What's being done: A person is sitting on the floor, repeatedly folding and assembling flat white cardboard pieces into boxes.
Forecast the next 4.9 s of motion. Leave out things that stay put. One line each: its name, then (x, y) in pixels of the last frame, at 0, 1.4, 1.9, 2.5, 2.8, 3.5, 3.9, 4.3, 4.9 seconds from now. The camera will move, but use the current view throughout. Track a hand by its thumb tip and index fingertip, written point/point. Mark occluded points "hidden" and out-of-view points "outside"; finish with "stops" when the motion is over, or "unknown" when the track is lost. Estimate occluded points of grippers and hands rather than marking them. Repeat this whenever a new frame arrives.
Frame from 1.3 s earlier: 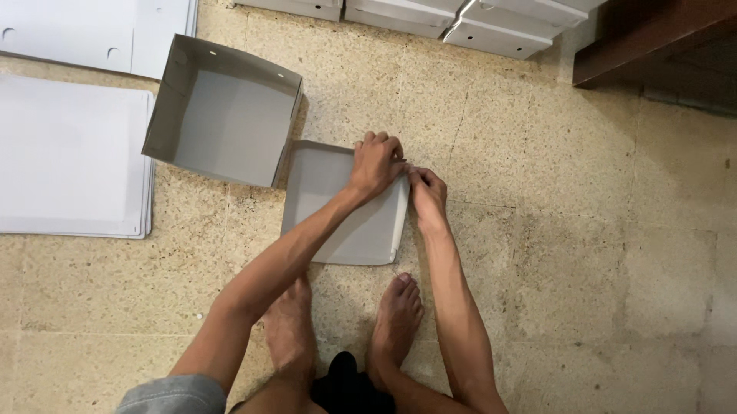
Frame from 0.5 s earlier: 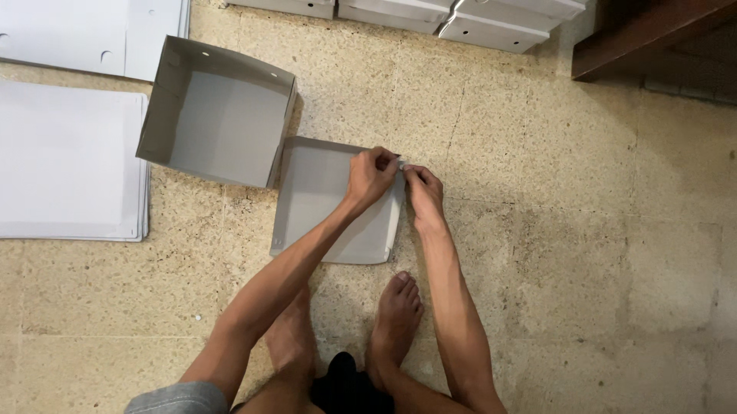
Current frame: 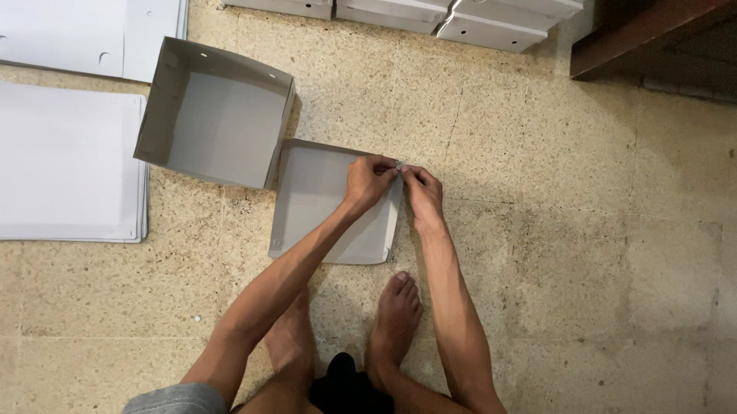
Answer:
shallow gray-and-white cardboard box lid: (336, 202) (332, 206) (328, 205) (365, 172) (381, 159) (384, 153) stops
left hand: (396, 172)/(398, 164) (392, 183)/(401, 175) (379, 185)/(389, 177) (389, 211)/(394, 200) (362, 224)/(336, 188) (323, 196)/(321, 184) (325, 199)/(325, 188) (324, 195)/(327, 195) (320, 187)/(321, 192)
right hand: (400, 169)/(397, 168) (399, 176)/(395, 173) (392, 176)/(396, 186) (425, 205)/(425, 217) (426, 223)/(431, 221) (404, 226)/(413, 212) (405, 226)/(418, 209) stops

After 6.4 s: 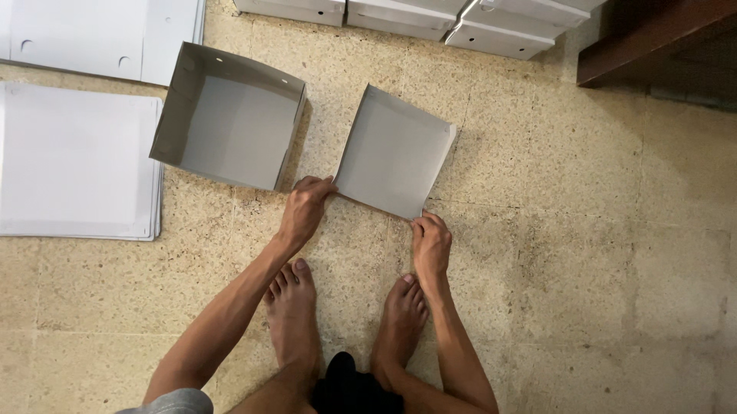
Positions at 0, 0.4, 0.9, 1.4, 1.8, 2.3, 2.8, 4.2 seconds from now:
shallow gray-and-white cardboard box lid: (395, 153) (398, 159) (391, 165) (393, 161) (383, 157) (374, 157) (369, 155) (355, 152)
left hand: (331, 191)/(337, 194) (329, 188)/(337, 187) (398, 206)/(403, 192) (412, 223)/(416, 221) (405, 226)/(399, 225) (399, 228)/(398, 223) (388, 227)/(396, 222) (378, 223)/(377, 220)
right hand: (415, 226)/(413, 224) (407, 237)/(406, 235) (420, 229)/(434, 222) (432, 214)/(434, 217) (425, 221)/(419, 225) (407, 221)/(402, 227) (399, 222)/(396, 223) (380, 220)/(377, 222)

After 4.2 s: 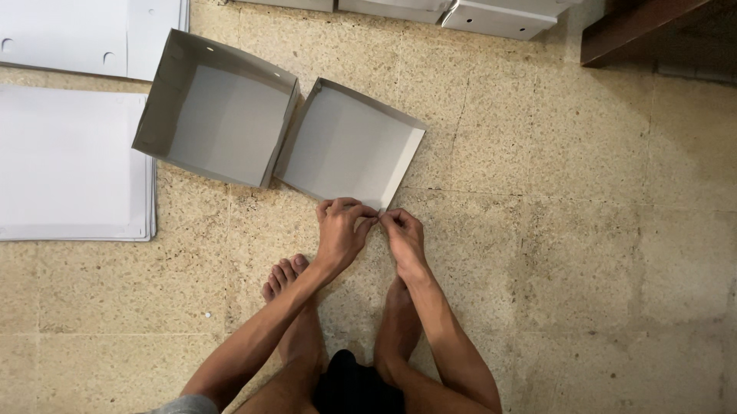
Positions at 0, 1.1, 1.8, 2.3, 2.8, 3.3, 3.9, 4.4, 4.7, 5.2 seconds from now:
shallow gray-and-white cardboard box lid: (349, 146) (343, 146) (358, 154) (394, 179) (403, 185) (406, 187) (405, 191) (354, 201) stops
left hand: (375, 218)/(375, 215) (371, 219)/(372, 215) (374, 227)/(374, 227) (338, 254)/(337, 241) (350, 237)/(356, 228) (349, 238)/(355, 232) (342, 236)/(336, 221) (371, 201)/(379, 188) (420, 172)/(430, 165) (412, 164)/(414, 166)
right hand: (377, 215)/(375, 216) (379, 214)/(370, 214) (384, 228)/(379, 213) (360, 240)/(355, 238) (361, 234)/(358, 234) (359, 233)/(357, 236) (365, 242)/(362, 247) (391, 261)/(381, 262) (419, 201)/(422, 196) (415, 182)/(410, 181)

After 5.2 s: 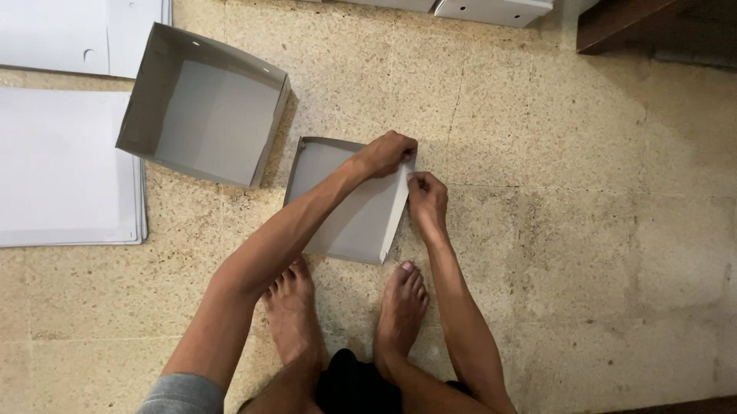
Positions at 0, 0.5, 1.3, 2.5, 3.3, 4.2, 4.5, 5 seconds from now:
shallow gray-and-white cardboard box lid: (349, 200) (349, 202) (344, 202) (340, 205) (337, 206) stops
left hand: (408, 158)/(410, 161) (410, 163)/(411, 167) (402, 167)/(405, 165) (401, 176)/(405, 170) (398, 176)/(402, 172) (397, 180)/(401, 177) (400, 183)/(400, 178) (405, 181)/(397, 181)

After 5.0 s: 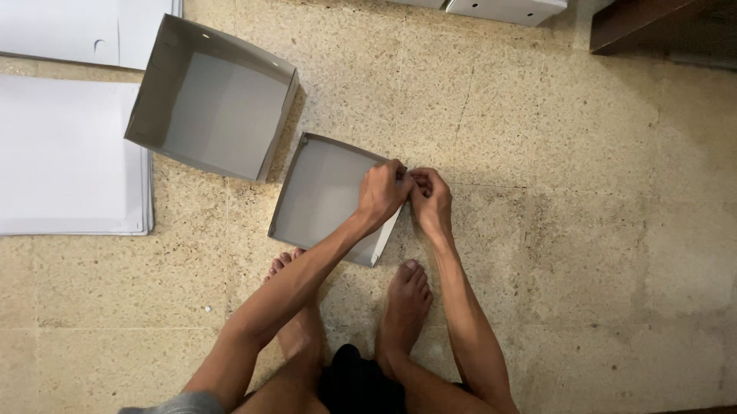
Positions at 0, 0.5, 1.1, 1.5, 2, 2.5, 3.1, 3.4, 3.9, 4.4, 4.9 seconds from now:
left hand: (411, 178)/(403, 178) (398, 177)/(401, 177) (396, 175)/(396, 176) (395, 175)/(395, 176) (396, 176)/(395, 178) (397, 180)/(395, 183) (399, 179)/(402, 182) (396, 176)/(400, 175) (397, 178)/(399, 174) (397, 181)/(400, 178) (395, 176)/(400, 171)
right hand: (410, 179)/(411, 173) (405, 184)/(404, 178) (407, 184)/(399, 175) (407, 187)/(402, 179) (408, 186)/(403, 184) (405, 187)/(402, 184) (405, 179)/(412, 174) (402, 175)/(410, 170) (398, 176)/(405, 168) stops

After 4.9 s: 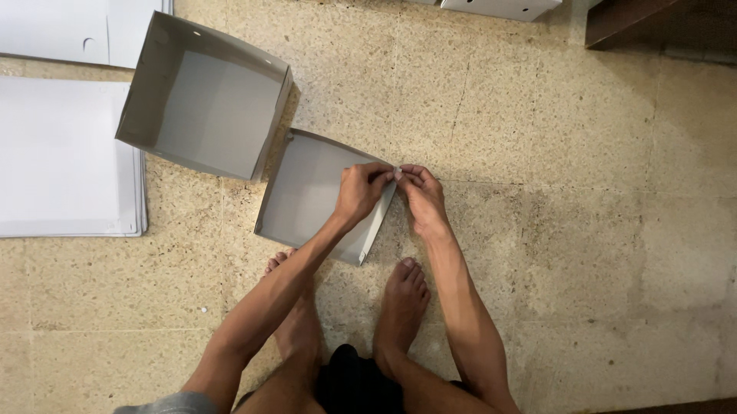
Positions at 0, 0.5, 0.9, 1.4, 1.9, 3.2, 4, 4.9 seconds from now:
left hand: (391, 174)/(397, 169) (389, 175)/(391, 176) (393, 177)/(395, 177) (391, 180)/(393, 175) (391, 179)/(394, 175) (386, 177)/(388, 176) (403, 182)/(404, 175) (399, 207)/(401, 204)
right hand: (392, 174)/(398, 166) (392, 176)/(397, 170) (394, 179)/(399, 169) (391, 177)/(398, 169) (388, 178)/(395, 170) (389, 181)/(394, 171) (406, 192)/(403, 186) (410, 211)/(404, 210)

